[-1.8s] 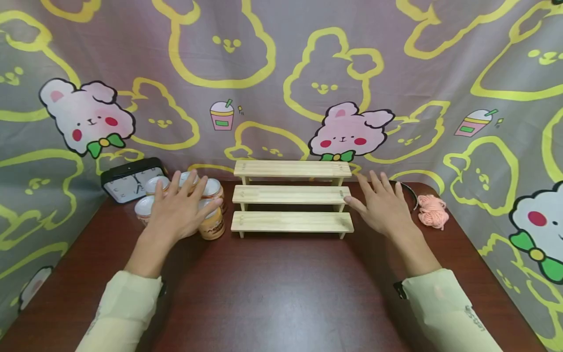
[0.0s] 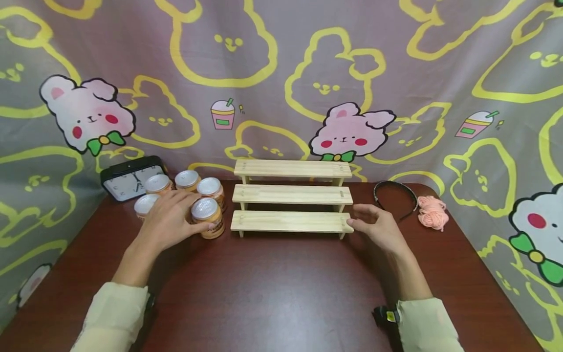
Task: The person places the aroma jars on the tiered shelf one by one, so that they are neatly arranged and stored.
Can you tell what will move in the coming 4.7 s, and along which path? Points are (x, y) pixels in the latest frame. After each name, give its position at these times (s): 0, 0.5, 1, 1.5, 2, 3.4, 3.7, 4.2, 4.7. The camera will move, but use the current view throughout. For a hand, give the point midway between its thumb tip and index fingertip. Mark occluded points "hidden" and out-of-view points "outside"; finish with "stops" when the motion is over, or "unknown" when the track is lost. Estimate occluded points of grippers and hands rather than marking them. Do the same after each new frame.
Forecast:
yellow-orange aroma jar: (208, 219) (208, 219) (210, 219) (209, 218) (209, 212) (227, 197) (233, 194) (239, 189) (245, 186)
left hand: (205, 211) (205, 212) (208, 211) (212, 210) (206, 202) (223, 183) (230, 180) (237, 175) (243, 171)

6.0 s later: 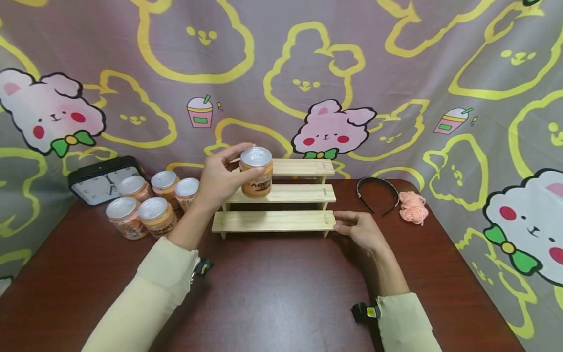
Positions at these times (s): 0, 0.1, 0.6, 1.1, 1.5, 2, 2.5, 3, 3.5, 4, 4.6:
yellow-orange aroma jar: (256, 172) (258, 171) (265, 169) (273, 165) (277, 160) (286, 154) (295, 152) (298, 152) (306, 151) stops
left hand: (257, 157) (259, 156) (266, 153) (276, 150) (279, 144) (289, 139) (298, 137) (301, 137) (311, 134) (315, 134) (316, 133)

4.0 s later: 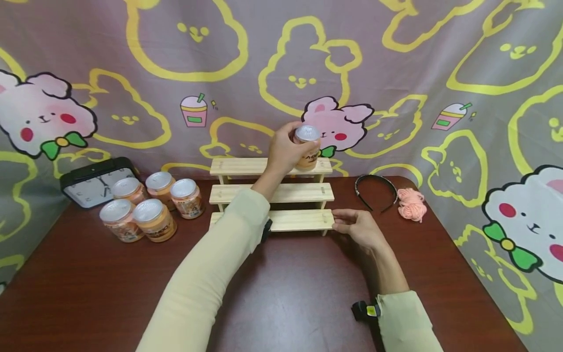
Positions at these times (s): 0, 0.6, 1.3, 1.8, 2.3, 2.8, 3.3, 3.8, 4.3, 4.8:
left hand: (312, 132) (312, 131) (312, 129) (299, 130) (287, 131) (276, 135) (260, 139) (241, 145) (226, 148) (206, 152)

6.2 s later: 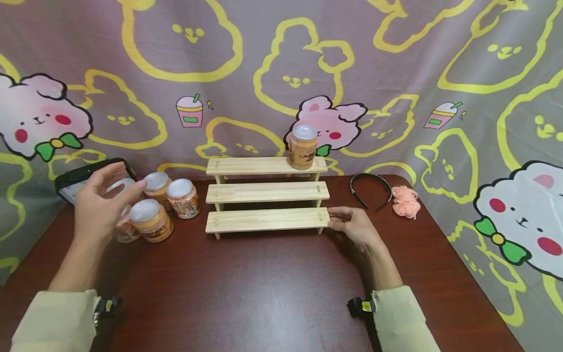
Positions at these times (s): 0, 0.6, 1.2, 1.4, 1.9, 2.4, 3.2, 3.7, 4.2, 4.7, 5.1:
peach-orange patterned aroma jar: (121, 224) (121, 224) (121, 224) (121, 224) (120, 221) (120, 221) (122, 219) (121, 221) (117, 215) (112, 202) (113, 191)
left hand: (130, 173) (111, 187) (104, 195) (106, 198) (111, 205) (115, 208) (114, 209) (115, 210) (110, 203) (101, 188) (100, 177)

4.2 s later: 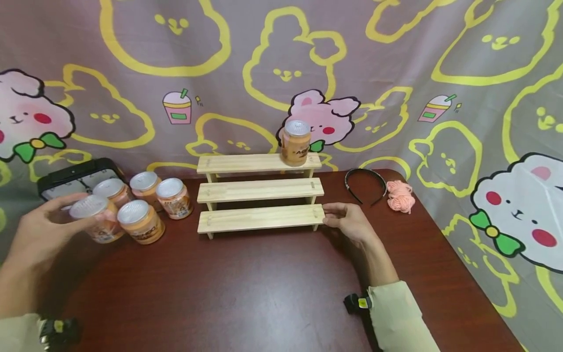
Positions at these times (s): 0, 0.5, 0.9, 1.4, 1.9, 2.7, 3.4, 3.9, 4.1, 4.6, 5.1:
peach-orange patterned aroma jar: (98, 219) (91, 206) (91, 193) (113, 185) (139, 180) (164, 171) (185, 161) (202, 154) (206, 152) (219, 147) (225, 145)
left hand: (96, 205) (85, 190) (83, 178) (106, 169) (133, 165) (155, 156) (182, 144) (201, 137) (206, 135) (219, 130) (226, 129)

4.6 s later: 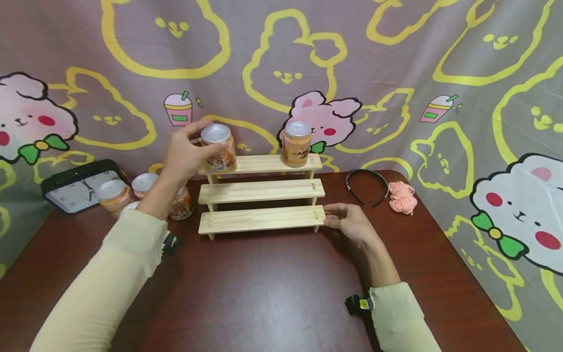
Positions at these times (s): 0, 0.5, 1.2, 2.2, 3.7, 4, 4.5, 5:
peach-orange patterned aroma jar: (219, 149) (226, 147) (235, 145) stops
left hand: (220, 132) (227, 130) (236, 128) (236, 127) (195, 134) (186, 138) (168, 151) (151, 165)

